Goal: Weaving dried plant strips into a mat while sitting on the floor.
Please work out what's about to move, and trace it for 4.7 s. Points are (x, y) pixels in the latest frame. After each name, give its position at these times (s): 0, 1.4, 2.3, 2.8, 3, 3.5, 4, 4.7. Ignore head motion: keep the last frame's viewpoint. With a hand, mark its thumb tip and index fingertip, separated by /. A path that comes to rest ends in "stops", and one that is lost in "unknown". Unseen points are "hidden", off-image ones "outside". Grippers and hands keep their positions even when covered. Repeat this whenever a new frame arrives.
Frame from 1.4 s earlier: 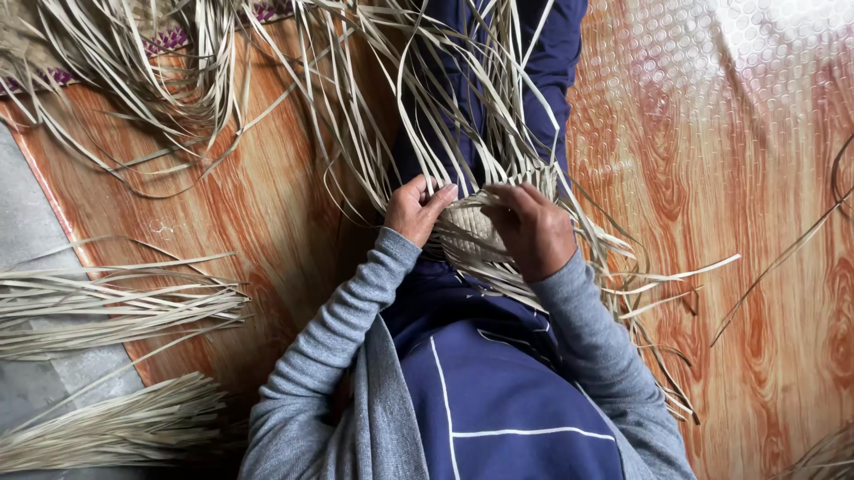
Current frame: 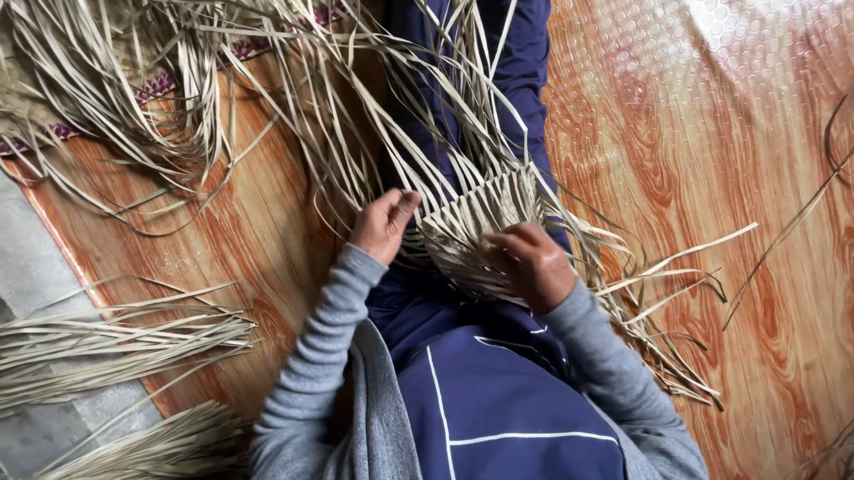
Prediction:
partly woven mat with loose plant strips: (480, 224) (459, 224) (478, 223) (484, 231) (494, 239) (492, 206) (489, 209) (485, 222)
left hand: (412, 196)/(414, 215) (423, 228)/(413, 216) (447, 219)/(436, 218) (451, 223)/(438, 223) (452, 228)/(442, 229) (461, 205)/(447, 201) (440, 217)/(438, 215) (437, 221)/(438, 221)
right hand: (492, 249)/(491, 241) (458, 245)/(463, 213) (496, 229)/(482, 216) (506, 299)/(498, 267) (570, 349)/(576, 329) (631, 388)/(656, 369) (504, 211)/(500, 200) (454, 201)/(455, 205)

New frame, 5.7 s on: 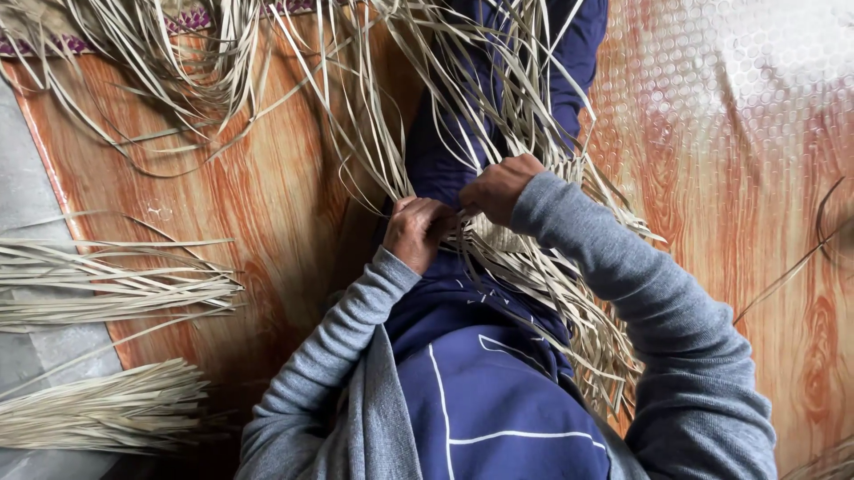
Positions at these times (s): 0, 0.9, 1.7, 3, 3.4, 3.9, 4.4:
partly woven mat with loose plant strips: (504, 229) (513, 211) (508, 207) (505, 213) (504, 209) (499, 209) (493, 215)
left hand: (459, 220)/(452, 221) (465, 216)/(465, 217) (468, 198)/(461, 204) (457, 216)/(453, 213) (478, 174)/(448, 213) (458, 167)/(451, 205) (460, 174)/(447, 204)
right hand: (472, 205)/(475, 209) (480, 232)/(483, 222) (471, 227)/(481, 230) (492, 246)/(511, 226) (499, 263)/(515, 234) (511, 175)/(516, 166) (505, 179)/(504, 176)

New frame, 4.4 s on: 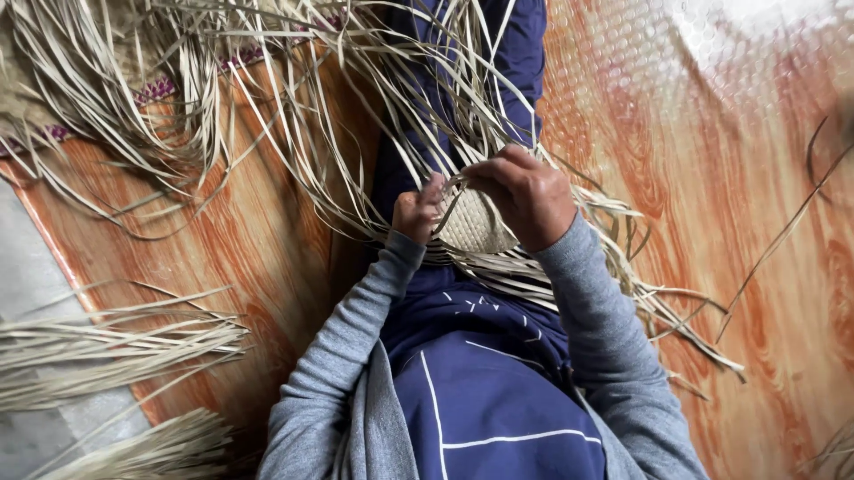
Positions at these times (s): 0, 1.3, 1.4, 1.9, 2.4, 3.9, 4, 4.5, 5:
partly woven mat with loose plant strips: (478, 213) (504, 210) (496, 210) (482, 211) stops
left hand: (444, 177)/(439, 207) (450, 187)/(437, 194) (446, 183)/(436, 191) (420, 194)/(424, 205) (440, 190)/(441, 205) (422, 190)/(414, 194) (408, 181)/(401, 186) (431, 193)/(416, 202) (452, 188)/(437, 193)
right hand: (472, 180)/(471, 177) (503, 258)/(503, 227) (503, 264)/(497, 249) (474, 271)/(483, 244) (505, 227)/(507, 206) (488, 243)/(491, 232) (483, 247)/(487, 233) (483, 250)/(489, 235) (477, 254)/(487, 241)

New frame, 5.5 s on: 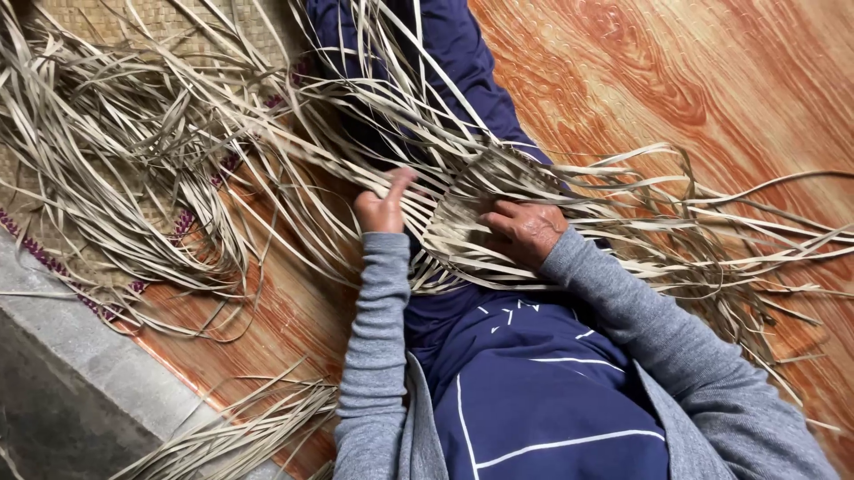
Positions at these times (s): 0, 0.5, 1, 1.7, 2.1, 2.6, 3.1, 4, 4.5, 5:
left hand: (409, 179)/(406, 186) (428, 182)/(416, 210) (429, 194)/(423, 208) (426, 203)/(423, 211) (431, 195)/(427, 211) (436, 215)/(425, 207) (434, 207)/(426, 206) (435, 204)/(429, 200) (423, 214)/(414, 209) (418, 213)/(430, 223)
right hand: (485, 240)/(489, 225) (486, 239)/(486, 226) (452, 206)/(453, 195) (497, 214)/(498, 202) (490, 217)/(502, 206) (504, 223)/(489, 198) (497, 233)/(490, 213) (489, 237)/(486, 222) (501, 228)/(495, 208) (466, 239)/(482, 223)

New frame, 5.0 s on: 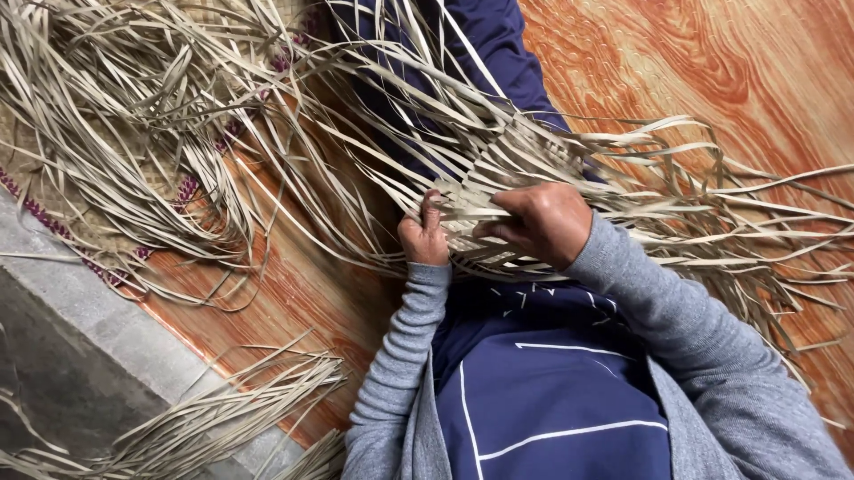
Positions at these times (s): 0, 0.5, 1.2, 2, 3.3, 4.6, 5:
left hand: (433, 197)/(445, 207) (435, 203)/(441, 214) (413, 185)/(416, 193) (462, 216)/(455, 211) (463, 231)/(461, 230) (457, 240)/(452, 229) (446, 236)/(448, 233)
right hand: (484, 229)/(501, 213) (498, 227)/(516, 222) (501, 227)/(512, 209) (482, 214)/(485, 198) (476, 232)/(479, 192) (458, 231)/(462, 184) (461, 239)/(454, 195)

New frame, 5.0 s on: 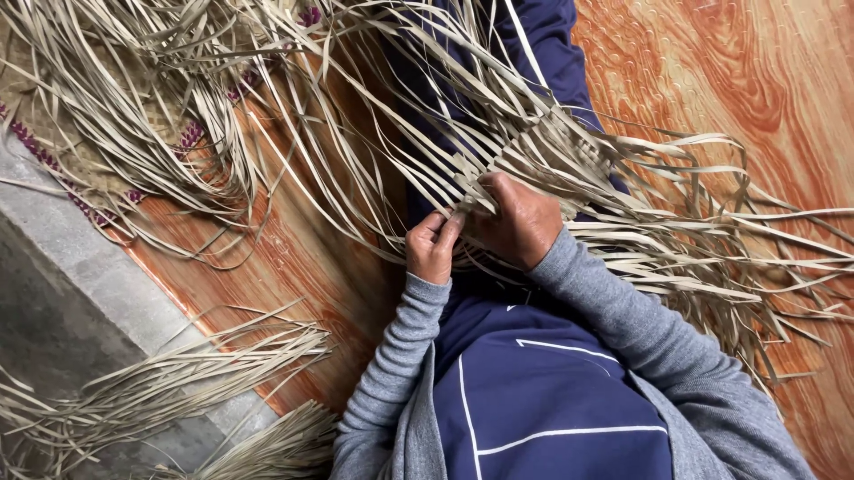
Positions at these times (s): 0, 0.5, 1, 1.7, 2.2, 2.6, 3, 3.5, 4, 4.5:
left hand: (461, 220)/(463, 217) (459, 220)/(463, 220) (451, 220)/(459, 224) (450, 223)/(450, 221) (454, 214)/(453, 217) (478, 218)/(467, 221) (475, 221)/(468, 221) (476, 219)/(471, 221) (474, 213)/(464, 211) (463, 218)/(466, 213)
right hand: (480, 225)/(481, 178) (476, 224)/(484, 177) (481, 219)/(488, 172) (495, 201)/(511, 188) (501, 207)/(509, 192) (495, 224)/(500, 178) (490, 222)/(495, 178) (490, 214)/(493, 163) (511, 224)/(518, 206) (485, 256)/(494, 256)

